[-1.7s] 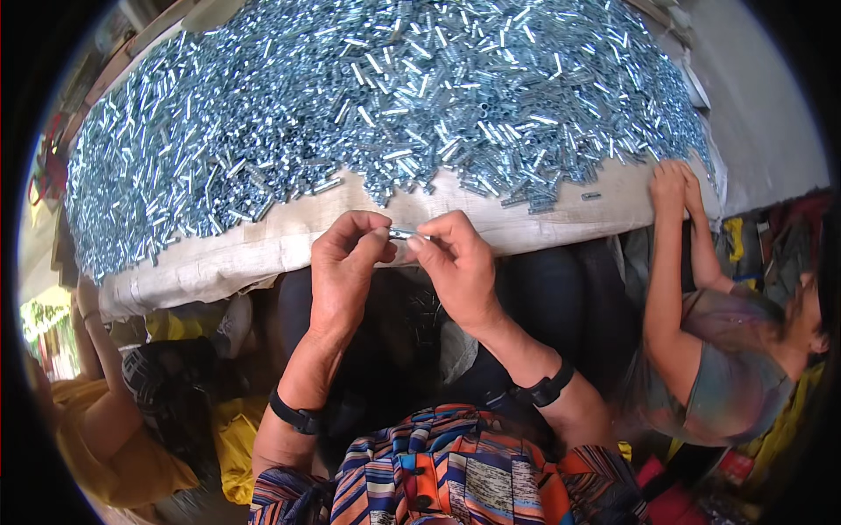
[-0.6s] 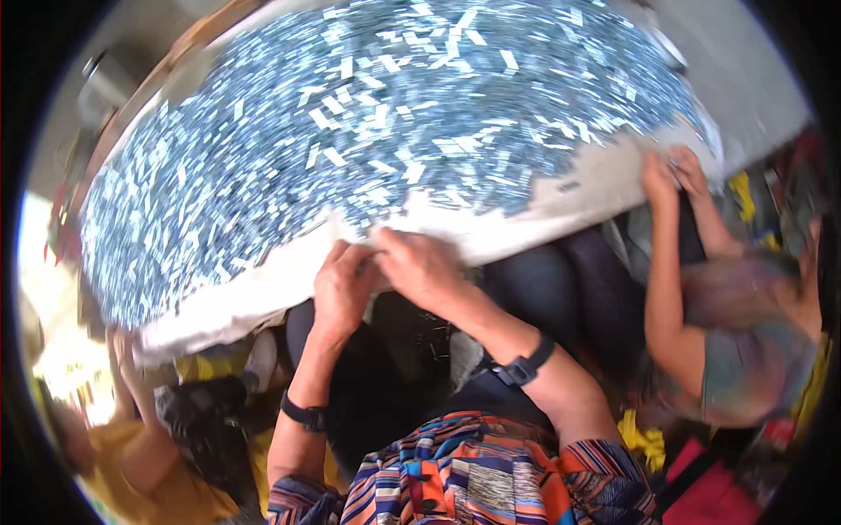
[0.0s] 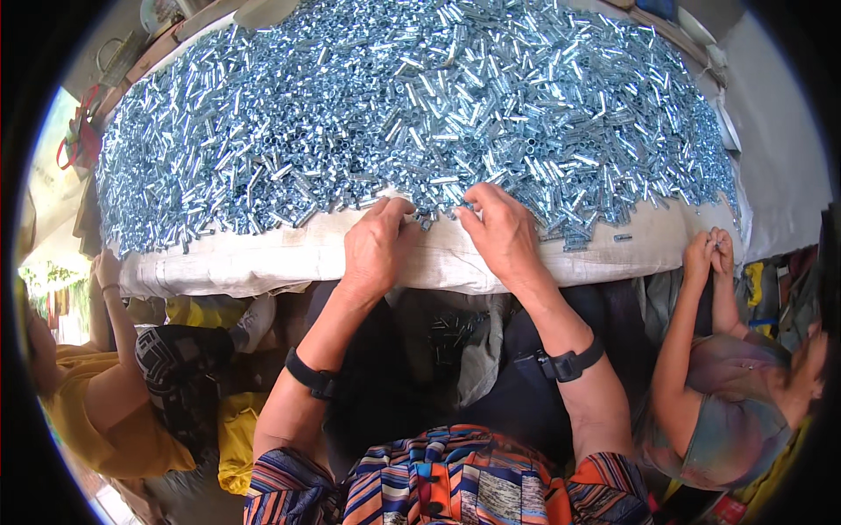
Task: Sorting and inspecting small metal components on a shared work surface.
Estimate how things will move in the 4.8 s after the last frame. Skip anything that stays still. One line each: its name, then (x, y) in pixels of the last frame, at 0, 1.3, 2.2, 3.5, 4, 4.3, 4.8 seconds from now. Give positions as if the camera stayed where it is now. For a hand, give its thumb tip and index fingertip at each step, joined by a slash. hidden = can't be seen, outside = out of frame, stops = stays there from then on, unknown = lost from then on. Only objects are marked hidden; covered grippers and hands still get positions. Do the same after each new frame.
silver metal sleeve: (465, 206) (456, 262) (428, 242) hidden hidden hidden hidden
silver metal sleeve: hidden hidden hidden (445, 260) (451, 256) (454, 256) (426, 241)
left hand: (413, 228)/(408, 215) (431, 257)/(439, 254) (420, 250)/(419, 242) (428, 254)/(431, 246) (433, 256)/(436, 250) (436, 255)/(439, 252) (415, 249)/(415, 242)
right hand: (464, 208)/(477, 203) (476, 261)/(471, 257) (437, 242)/(447, 237) (447, 269)/(443, 250) (469, 254)/(468, 252) (464, 259)/(466, 252) (431, 245)/(438, 239)

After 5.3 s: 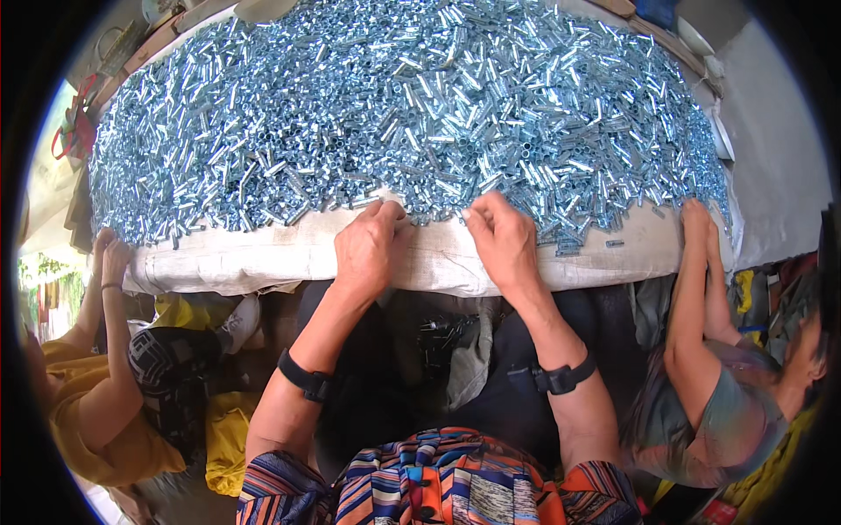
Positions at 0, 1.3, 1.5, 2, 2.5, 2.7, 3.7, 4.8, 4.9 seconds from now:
silver metal sleeve: (469, 213) (452, 266) (446, 258) (445, 256) (433, 252) (432, 298) hidden hidden hidden
silver metal sleeve: hidden hidden hidden hidden hidden hidden (467, 231) (467, 252) (460, 249)
left hand: (407, 231)/(398, 220) (419, 251)/(429, 249) (424, 253)/(431, 250) (431, 254)/(436, 255) (406, 244)/(402, 237) (418, 233)/(407, 225) (414, 220)/(410, 216) (429, 249)/(430, 243) (432, 254)/(433, 248)
right hand: (465, 216)/(477, 213) (451, 262)/(451, 255) (461, 252)/(463, 257) (454, 254)/(458, 254) (424, 255)/(435, 249) (440, 240)/(459, 238) (470, 240)/(473, 239) (474, 242)/(472, 248) (475, 239)/(475, 247)

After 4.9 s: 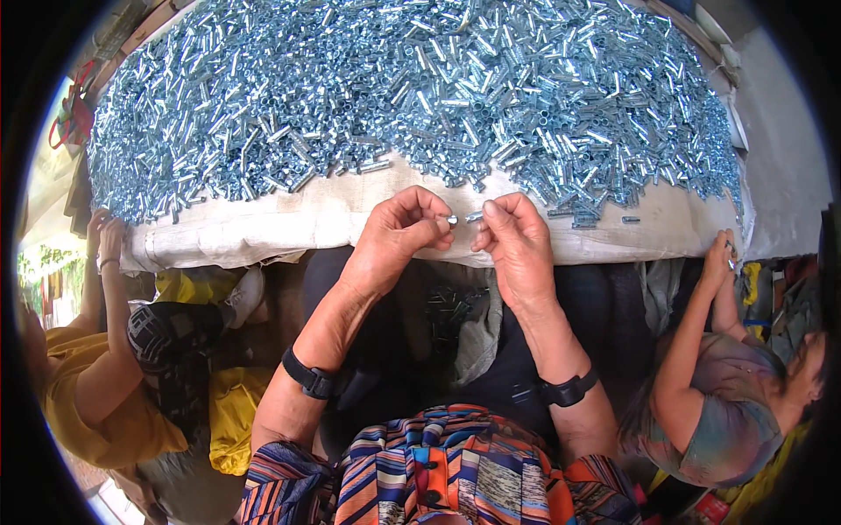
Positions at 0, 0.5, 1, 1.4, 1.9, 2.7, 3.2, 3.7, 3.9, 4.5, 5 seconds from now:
silver metal sleeve: (474, 217) (462, 219) (442, 218) hidden hidden hidden hidden hidden hidden hidden hidden
silver metal sleeve: hidden (525, 216) (525, 216) (525, 216) (517, 215) (464, 230) (466, 226) hidden hidden hidden hidden
silver metal sleeve: hidden hidden hidden hidden hidden hidden hidden hidden hidden (459, 151) (465, 220)
left hand: (445, 221)/(445, 215) (445, 222)/(446, 220) (420, 213)/(419, 204) (420, 185)/(412, 175) (427, 176)/(412, 170) (439, 226)/(447, 222) (447, 220)/(451, 221) (426, 210)/(424, 202) (423, 184)/(427, 166) (427, 181)/(424, 174) (444, 218)/(446, 208)
right hand: (491, 207)/(490, 216) (482, 212)/(481, 222) (433, 218)/(450, 213) (458, 256)/(475, 237) (521, 225)/(526, 217) (476, 234)/(471, 230) (477, 230)/(476, 229) (445, 215)/(458, 214) (445, 219)/(459, 219) (462, 156)/(467, 146) (479, 231)/(474, 223)

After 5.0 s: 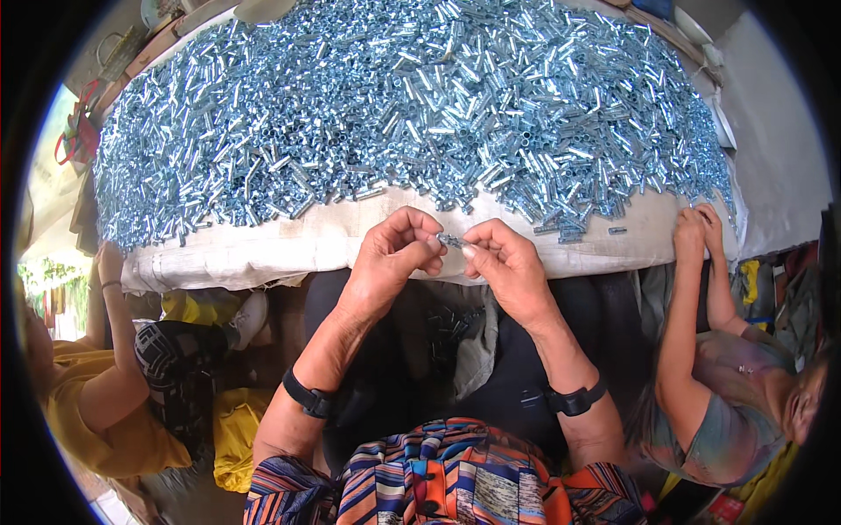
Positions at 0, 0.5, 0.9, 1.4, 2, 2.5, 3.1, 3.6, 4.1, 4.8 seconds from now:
silver metal sleeve: hidden hidden hidden hidden (505, 174) (490, 222) (456, 244) (452, 246) (452, 238) (439, 254)
left hand: (434, 240)/(435, 231) (436, 251)/(436, 242) (433, 243)/(434, 234) (418, 235)/(418, 226) (419, 212)/(414, 203) (435, 204)/(425, 197) (440, 241)/(445, 235) (437, 245)/(442, 242) (439, 240)/(440, 238) (413, 235)/(412, 226)
right hand: (467, 252)/(463, 244) (465, 257)/(464, 252) (452, 244)/(461, 240) (441, 235)/(454, 235) (505, 180)/(511, 169) (493, 230)/(496, 217) (465, 251)/(463, 245) (464, 251)/(461, 249) (456, 246)/(457, 240) (438, 252)/(450, 245)

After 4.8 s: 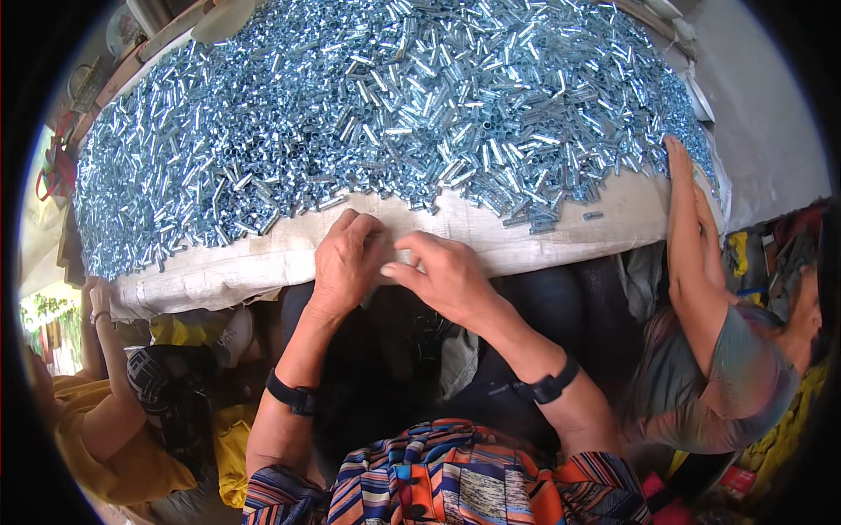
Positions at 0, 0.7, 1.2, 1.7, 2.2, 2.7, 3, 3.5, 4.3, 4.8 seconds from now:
silver metal sleeve: hidden (484, 197) (472, 228) (459, 235) (421, 251) (429, 251) (423, 253) (406, 245) hidden hidden
left hand: (380, 239)/(378, 230) (411, 212)/(404, 204) (411, 211)/(400, 203) (386, 215)/(377, 206) (399, 245)/(407, 242) (409, 253)/(414, 248) (405, 254)/(408, 249) (392, 251)/(393, 244) (417, 222)/(403, 211) (397, 223)/(403, 217)
right hand: (404, 255)/(416, 246) (493, 207)/(497, 199) (479, 236)/(486, 228) (464, 246)/(469, 236) (431, 261)/(427, 244) (448, 242)/(446, 240) (438, 252)/(436, 248) (403, 249)/(411, 240) (486, 224)/(500, 213) (483, 236)/(490, 228)

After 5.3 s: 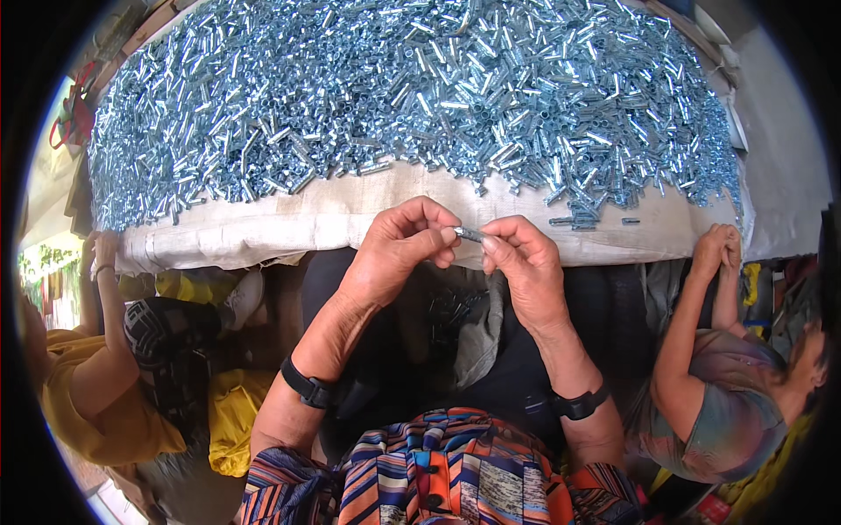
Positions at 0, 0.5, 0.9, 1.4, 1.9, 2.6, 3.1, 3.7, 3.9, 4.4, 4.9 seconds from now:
silver metal sleeve: (470, 235) (464, 219) hidden hidden hidden hidden hidden hidden hidden hidden hidden
silver metal sleeve: hidden hidden hidden (545, 198) (522, 223) (480, 235) hidden hidden hidden hidden hidden
small metal cone nut: hidden hidden hidden hidden (474, 197) (467, 231) hidden hidden hidden hidden hidden
silver metal sleeve: hidden hidden hidden hidden hidden (561, 220) (561, 220) (553, 220) (550, 220) (516, 215) (473, 231)
left hand: (449, 233)/(452, 227) (443, 226)/(445, 219) (425, 218)/(428, 208) (471, 202)/(471, 194) (474, 200)/(471, 194) (462, 227)/(463, 227) (426, 210)/(426, 205) (437, 189)/(432, 177) (451, 183)/(435, 173) (466, 207)/(472, 202) (458, 218)/(460, 215)
right hand: (484, 241)/(480, 237) (469, 223)/(472, 222) (438, 214)/(447, 211) (559, 200)/(550, 190) (531, 229)/(528, 219) (485, 242)/(487, 235) (442, 214)/(450, 211) (527, 237)/(533, 224) (555, 228)/(551, 212) (530, 213)/(525, 203) (480, 234)/(477, 222)

